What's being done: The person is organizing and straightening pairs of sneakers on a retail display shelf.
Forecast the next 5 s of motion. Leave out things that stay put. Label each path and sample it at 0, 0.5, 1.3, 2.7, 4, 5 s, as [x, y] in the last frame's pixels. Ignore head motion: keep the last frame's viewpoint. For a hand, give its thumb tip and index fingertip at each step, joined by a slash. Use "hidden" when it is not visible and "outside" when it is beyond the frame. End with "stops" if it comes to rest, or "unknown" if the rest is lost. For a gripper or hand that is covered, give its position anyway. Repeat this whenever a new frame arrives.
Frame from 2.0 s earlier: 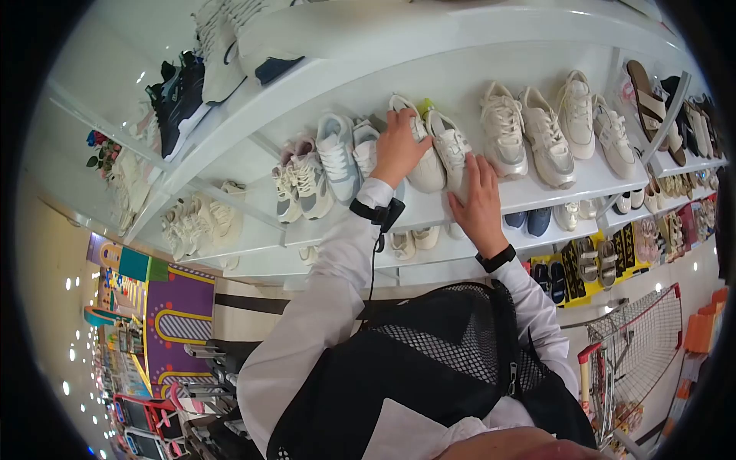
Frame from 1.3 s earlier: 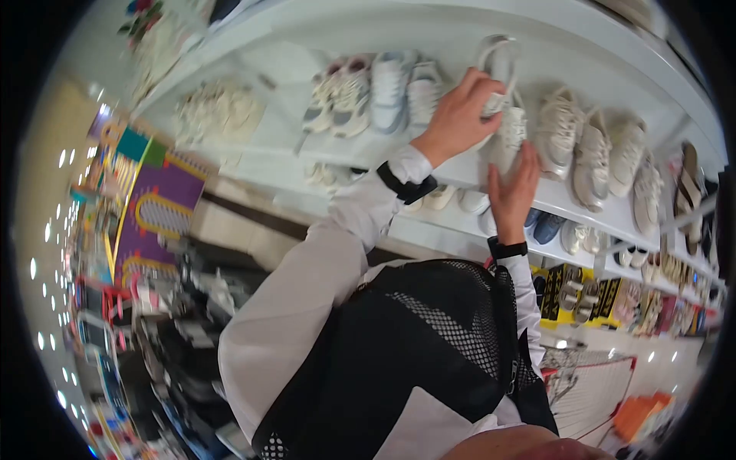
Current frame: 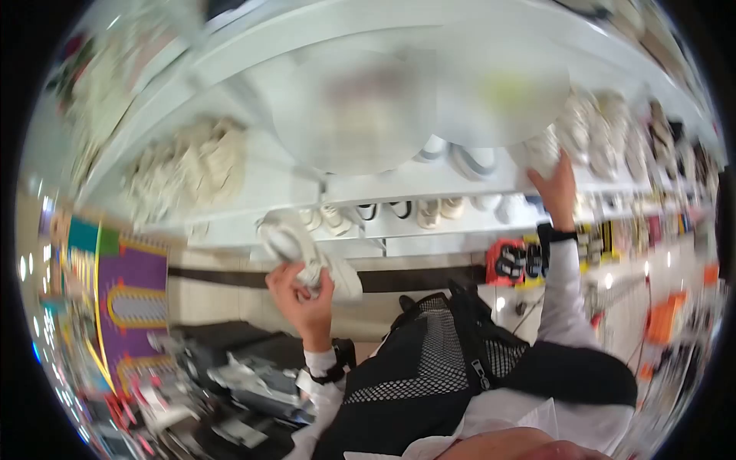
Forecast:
white sneaker with grey stripes: [308, 255] [351, 216] [250, 311] [242, 140] [267, 130] [269, 119]
white sneaker with grey stripes: [543, 147] [586, 193] [300, 286] [273, 135] [292, 124] [292, 123]
left hand: [329, 262]/[308, 251] [356, 252]/[336, 233] [258, 304]/[231, 300] [250, 134]/[239, 114] [276, 125]/[272, 101] [280, 144]/[257, 107]
right hand: [539, 181]/[570, 160] [545, 219]/[591, 206] [324, 309]/[302, 262] [264, 171]/[289, 136] [289, 157]/[305, 128] [289, 154]/[303, 123]

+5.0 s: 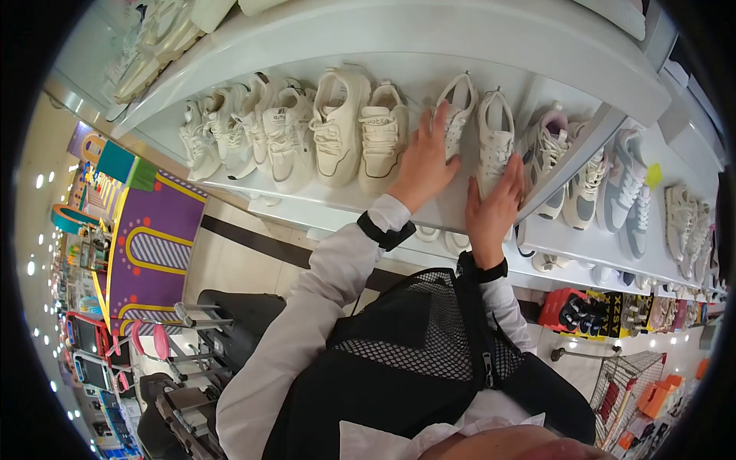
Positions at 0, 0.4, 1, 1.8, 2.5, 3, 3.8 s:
left hand: [457, 157]/[441, 99] [455, 155]/[437, 100] [450, 148]/[423, 96] [449, 148]/[422, 96] [454, 155]/[435, 101] [455, 157]/[439, 103] [453, 166]/[438, 112]

